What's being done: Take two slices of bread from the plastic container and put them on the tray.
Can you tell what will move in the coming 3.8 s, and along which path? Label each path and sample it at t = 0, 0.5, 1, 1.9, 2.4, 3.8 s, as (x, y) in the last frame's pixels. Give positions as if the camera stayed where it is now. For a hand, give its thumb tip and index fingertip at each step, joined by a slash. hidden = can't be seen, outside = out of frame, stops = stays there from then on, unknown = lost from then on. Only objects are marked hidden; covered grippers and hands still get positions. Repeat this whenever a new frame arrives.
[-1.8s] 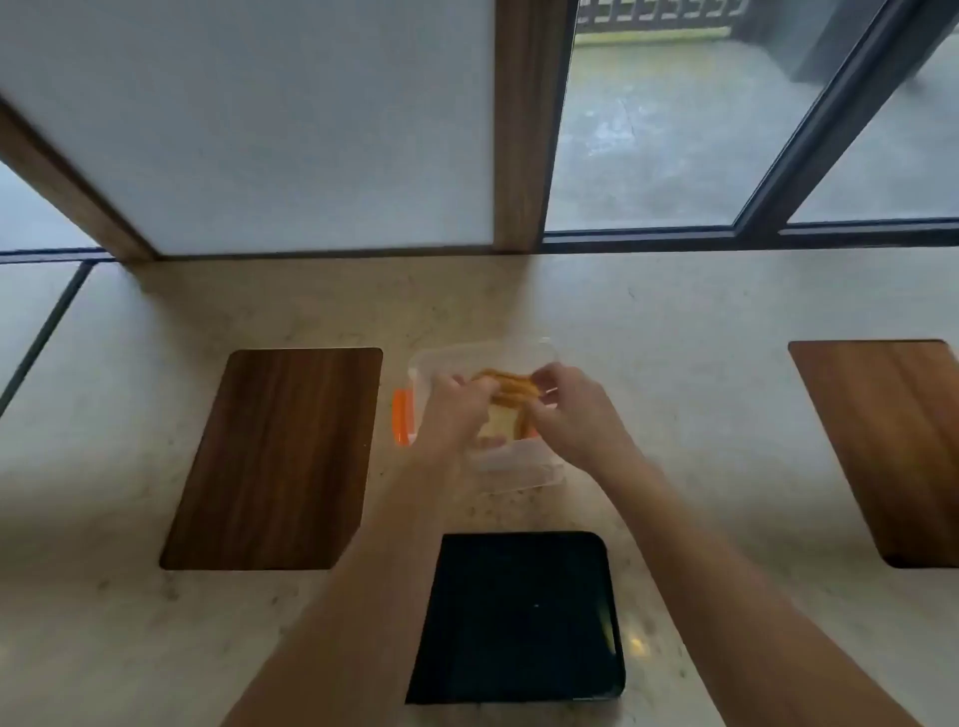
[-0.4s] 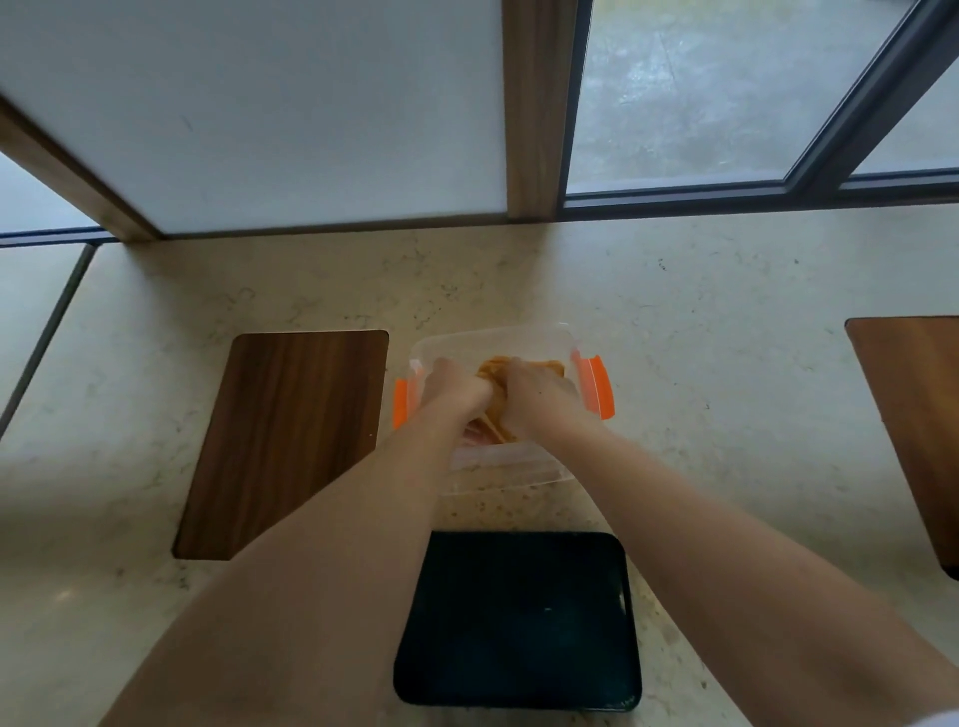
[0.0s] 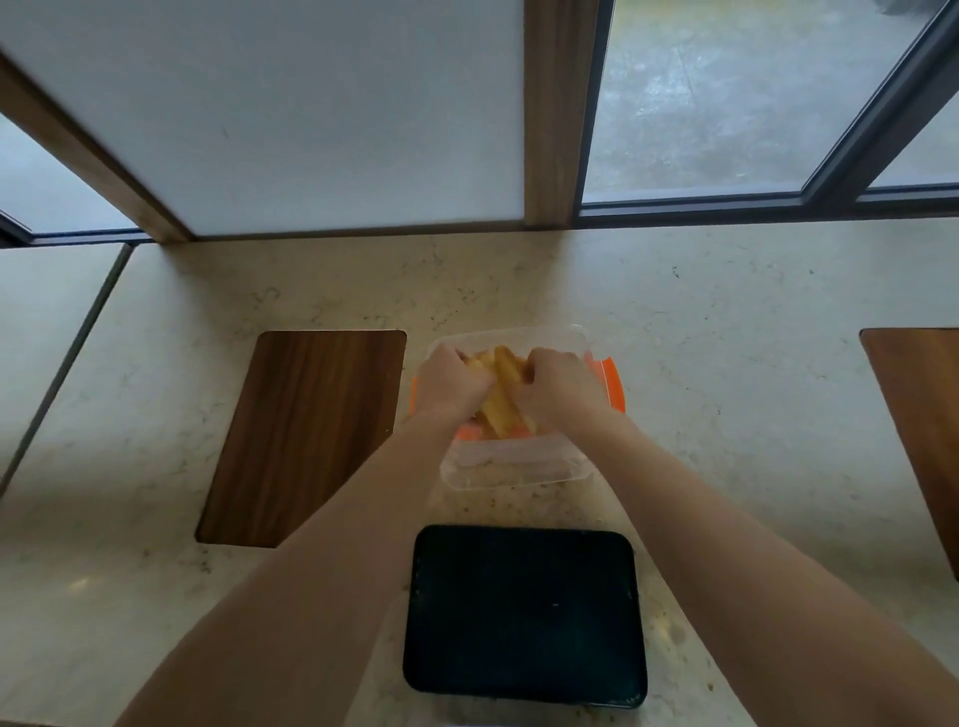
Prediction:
slice of bread: (514, 381) (579, 548) (509, 642) (447, 575) (432, 576) (460, 567)
slice of bread: (491, 399) (426, 531) (372, 593) (352, 593) (349, 602) (445, 595)
left hand: (484, 378)/(479, 368) (397, 542)/(385, 507) (348, 612)/(335, 583) (330, 612)/(319, 578) (323, 615)/(314, 581) (414, 604)/(403, 569)
right hand: (516, 371)/(527, 388) (595, 548)/(590, 541) (518, 641)/(524, 632) (474, 565)/(466, 541) (456, 623)/(445, 531) (477, 612)/(483, 601)

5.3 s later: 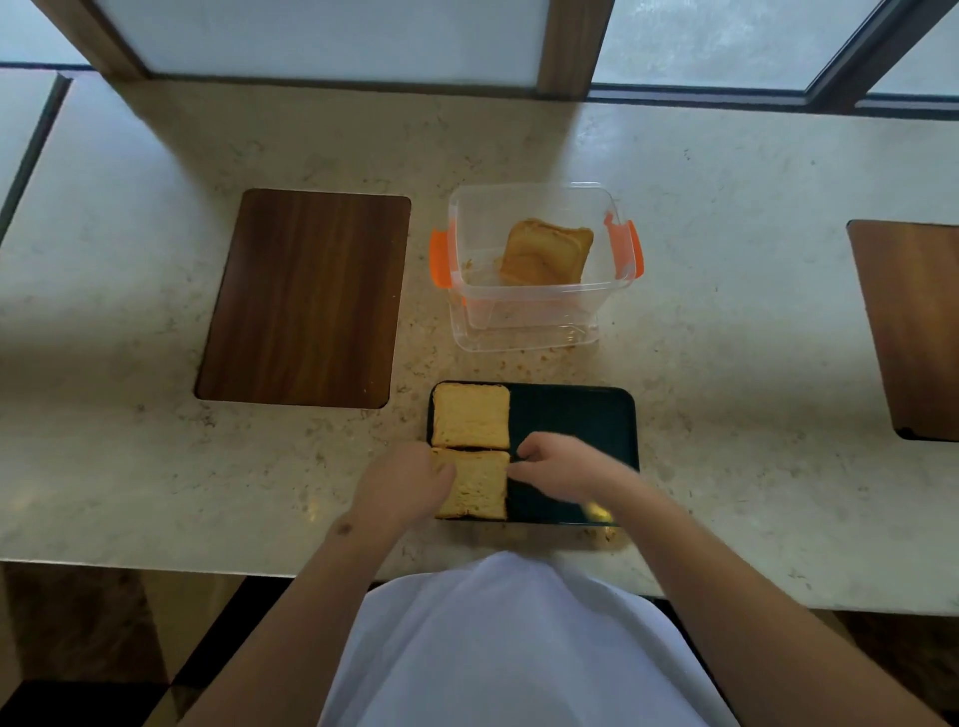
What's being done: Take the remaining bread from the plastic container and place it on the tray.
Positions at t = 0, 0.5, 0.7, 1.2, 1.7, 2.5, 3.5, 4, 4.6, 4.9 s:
slice of bread: hidden hidden hidden (555, 288) (553, 289) (555, 246) (640, 334) (602, 465) (586, 441) (585, 441)
slice of bread: hidden hidden hidden (528, 297) (532, 294) (525, 233) (512, 328) (477, 476) (502, 459) (504, 459)
left hand: (446, 461)/(422, 483) (544, 201)/(545, 201) (532, 223)/(546, 234) (527, 273)/(535, 271) (531, 283)/(534, 279) (490, 234)/(508, 226) (497, 316)/(490, 278) (463, 467)/(448, 431) (487, 450)/(488, 424) (491, 447)/(488, 419)
right hand: (504, 465)/(516, 460) (565, 212)/(567, 217) (556, 252)/(557, 240) (545, 267)/(555, 274) (555, 276)/(561, 282) (575, 239)/(568, 241) (646, 322)/(657, 314) (601, 452)/(608, 454) (579, 431)/(571, 397) (579, 486)/(586, 415)

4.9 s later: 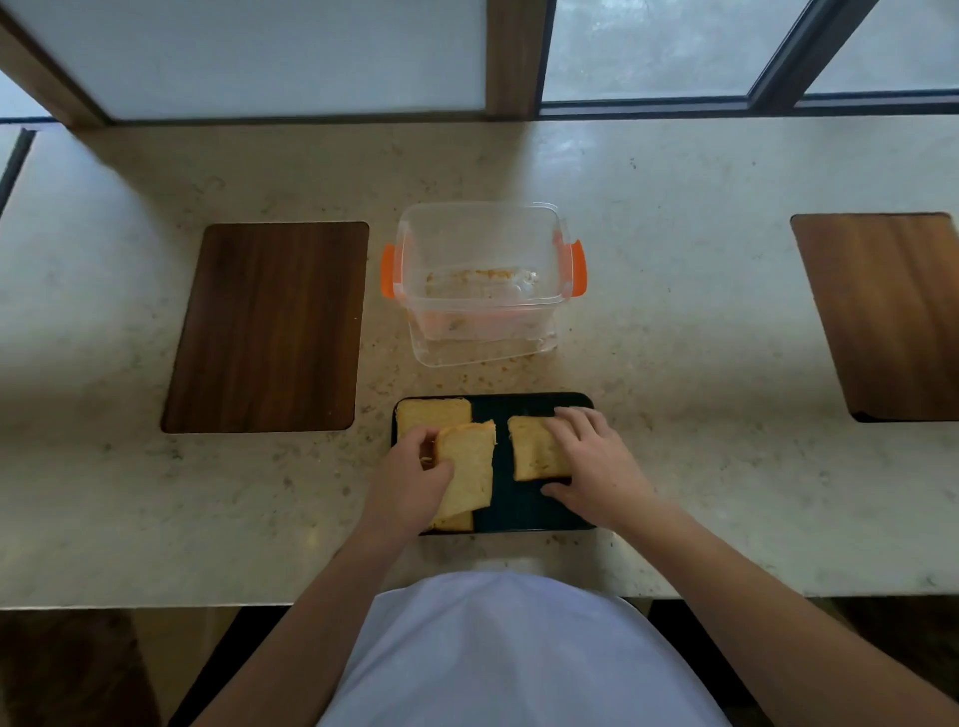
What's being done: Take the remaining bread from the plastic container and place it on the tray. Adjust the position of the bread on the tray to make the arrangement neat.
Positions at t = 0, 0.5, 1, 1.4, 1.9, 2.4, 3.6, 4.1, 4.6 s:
slice of bread: (545, 447) (553, 435) (551, 426) stops
slice of bread: (463, 469) (461, 470) (463, 467) (502, 462) (543, 485) (562, 495) stops
left hand: (448, 459)/(446, 431) (446, 459)/(442, 433) (450, 454)/(444, 427) (483, 468)/(472, 429) (501, 483)/(500, 476) (530, 489)/(514, 516) (526, 457)/(514, 452) (383, 440)/(383, 428) (398, 441)/(411, 437)
right hand: (542, 491)/(546, 421) (560, 469)/(549, 431) (555, 459)/(544, 419) (541, 469)/(537, 470) (565, 480)/(568, 469) (585, 470)/(593, 454) (577, 466)/(579, 452) (459, 446)/(473, 419) (456, 447)/(474, 418)

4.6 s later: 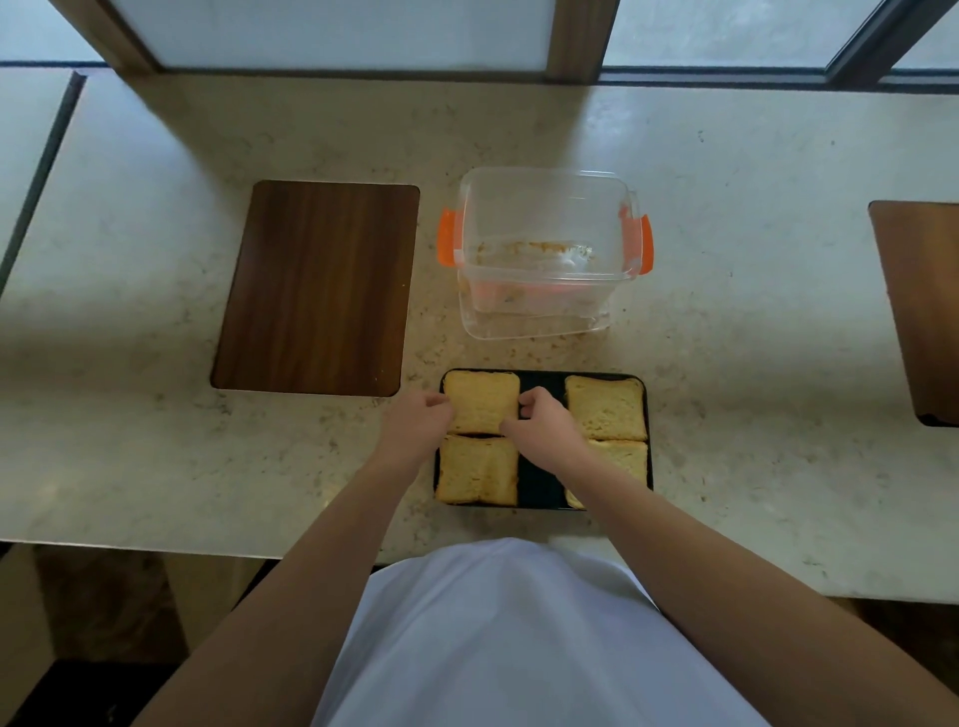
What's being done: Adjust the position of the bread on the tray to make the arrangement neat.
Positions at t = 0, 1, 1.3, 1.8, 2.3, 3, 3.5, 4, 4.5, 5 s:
slice of bread: (478, 471) (481, 470) (490, 470) (502, 470) (502, 470) (499, 469) (488, 471) (505, 468) stops
slice of bread: (607, 408) (607, 408) (607, 408) (607, 408) (607, 408) (607, 408) (607, 408) (605, 408) (603, 407) (582, 405)
left hand: (448, 412)/(461, 409) (439, 465)/(437, 475) (451, 466)/(450, 479) (466, 426)/(461, 413) (468, 402)/(458, 393) (464, 455)/(455, 442) (451, 451)/(443, 433) (577, 410)/(565, 385) (585, 415)/(566, 394) (561, 405)/(546, 393)
right hand: (504, 421)/(521, 394) (508, 473)/(523, 451) (514, 479)/(528, 459) (536, 439)/(550, 418) (515, 422)/(527, 400) (525, 465)/(537, 445) (517, 461)/(529, 443) (627, 421)/(642, 393) (622, 418)/(636, 400) (597, 415)/(607, 400)

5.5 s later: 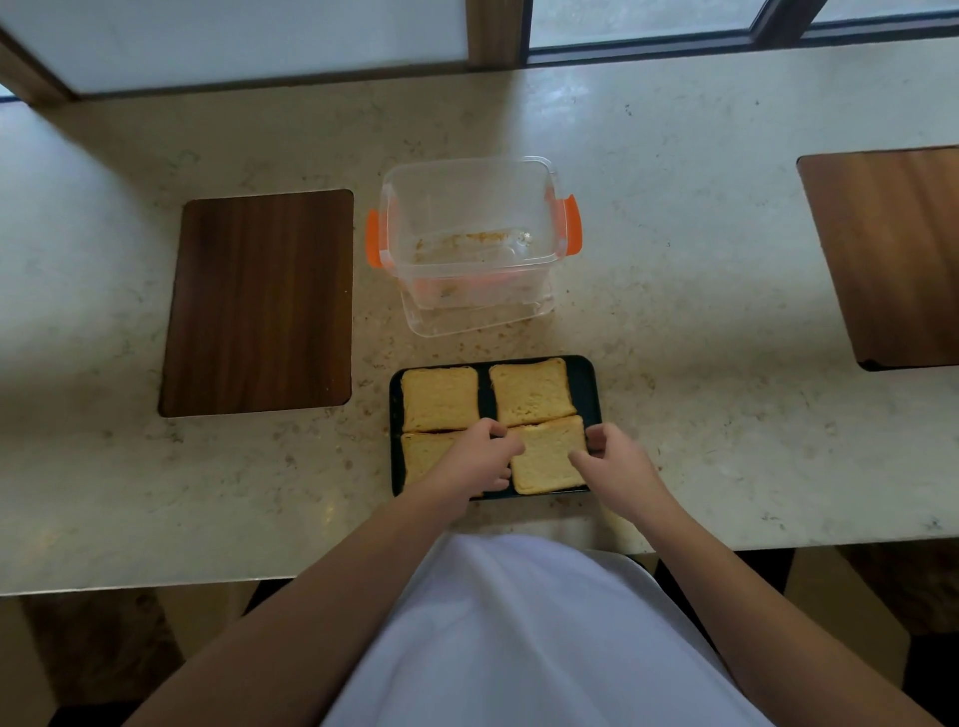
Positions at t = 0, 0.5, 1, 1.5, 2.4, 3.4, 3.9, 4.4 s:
left hand: (519, 441)/(505, 428) (503, 439)/(498, 434) (521, 391)/(498, 377) (504, 418)/(484, 403) (535, 438)/(529, 436) (531, 416)/(516, 393) (478, 421)/(479, 407) (409, 421)/(415, 411)
right hand: (575, 450)/(581, 437) (554, 446)/(565, 434) (553, 407)/(568, 386) (565, 431)/(574, 415) (574, 447)/(581, 436) (569, 423)/(581, 399) (562, 423)/(569, 397) (511, 432)/(515, 417)

